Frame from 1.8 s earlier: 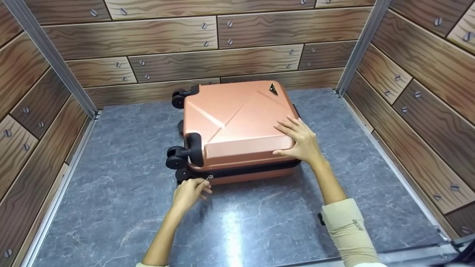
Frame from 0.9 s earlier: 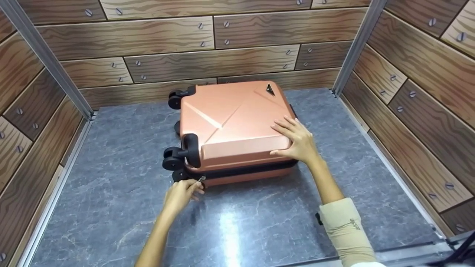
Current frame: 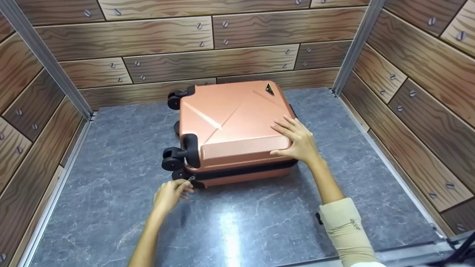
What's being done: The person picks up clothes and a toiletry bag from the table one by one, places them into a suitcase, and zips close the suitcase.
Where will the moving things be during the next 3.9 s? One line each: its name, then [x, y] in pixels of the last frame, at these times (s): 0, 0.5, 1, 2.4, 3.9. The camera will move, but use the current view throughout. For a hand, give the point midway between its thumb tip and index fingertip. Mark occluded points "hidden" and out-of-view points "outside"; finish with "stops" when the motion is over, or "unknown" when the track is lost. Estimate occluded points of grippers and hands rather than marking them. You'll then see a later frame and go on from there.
left hand: [200, 187] [194, 183] [192, 180] [176, 161] [230, 146]

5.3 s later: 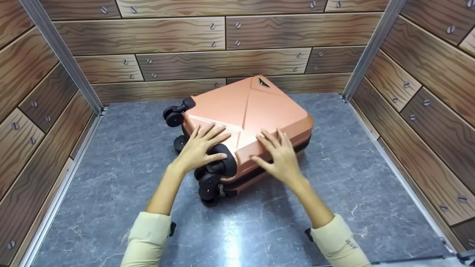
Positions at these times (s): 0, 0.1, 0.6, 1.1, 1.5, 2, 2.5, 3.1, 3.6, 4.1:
left hand: [235, 148] [235, 148] [242, 150] [262, 152] [258, 152] [235, 152] [244, 154] [259, 156] [244, 153] [234, 150]
right hand: [262, 149] [260, 150] [266, 147] [276, 137] [266, 150] [263, 157] [273, 155] [285, 149] [268, 157] [269, 156]

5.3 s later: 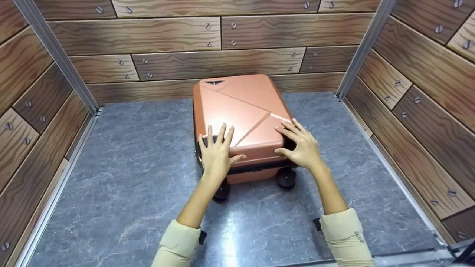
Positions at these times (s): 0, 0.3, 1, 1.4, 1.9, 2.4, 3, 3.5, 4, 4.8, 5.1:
right hand: [281, 144] [289, 140] [308, 159] [310, 164] [307, 169] [306, 171] [306, 171] [299, 174] [287, 176] [285, 179] [284, 179]

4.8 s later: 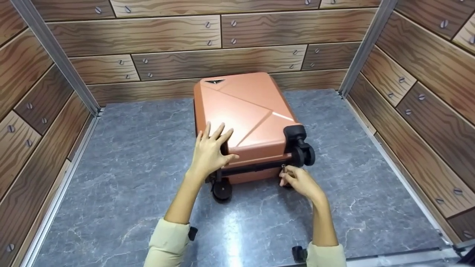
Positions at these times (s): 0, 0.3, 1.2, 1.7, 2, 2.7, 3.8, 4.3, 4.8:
right hand: [287, 178] [286, 179] [275, 181] [269, 183] [267, 183] [250, 186] [247, 186] [247, 186] [254, 173]

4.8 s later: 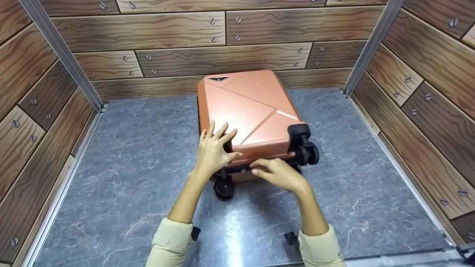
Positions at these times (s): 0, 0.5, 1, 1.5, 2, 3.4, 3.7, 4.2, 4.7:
left hand: [247, 146] [247, 146] [246, 148] [265, 182] [256, 187] [257, 179] [259, 179] [253, 179] [248, 179]
right hand: [257, 172] [257, 136] [255, 140] stops

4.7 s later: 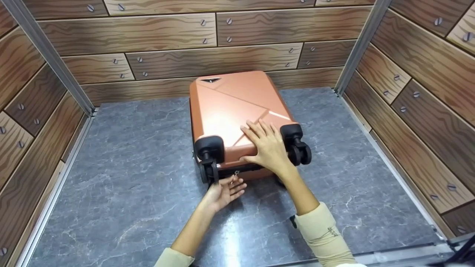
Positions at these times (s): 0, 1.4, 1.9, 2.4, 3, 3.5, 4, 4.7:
left hand: [242, 180] [224, 184] [215, 184] [208, 181] [199, 173] [197, 167] [198, 162] [198, 161]

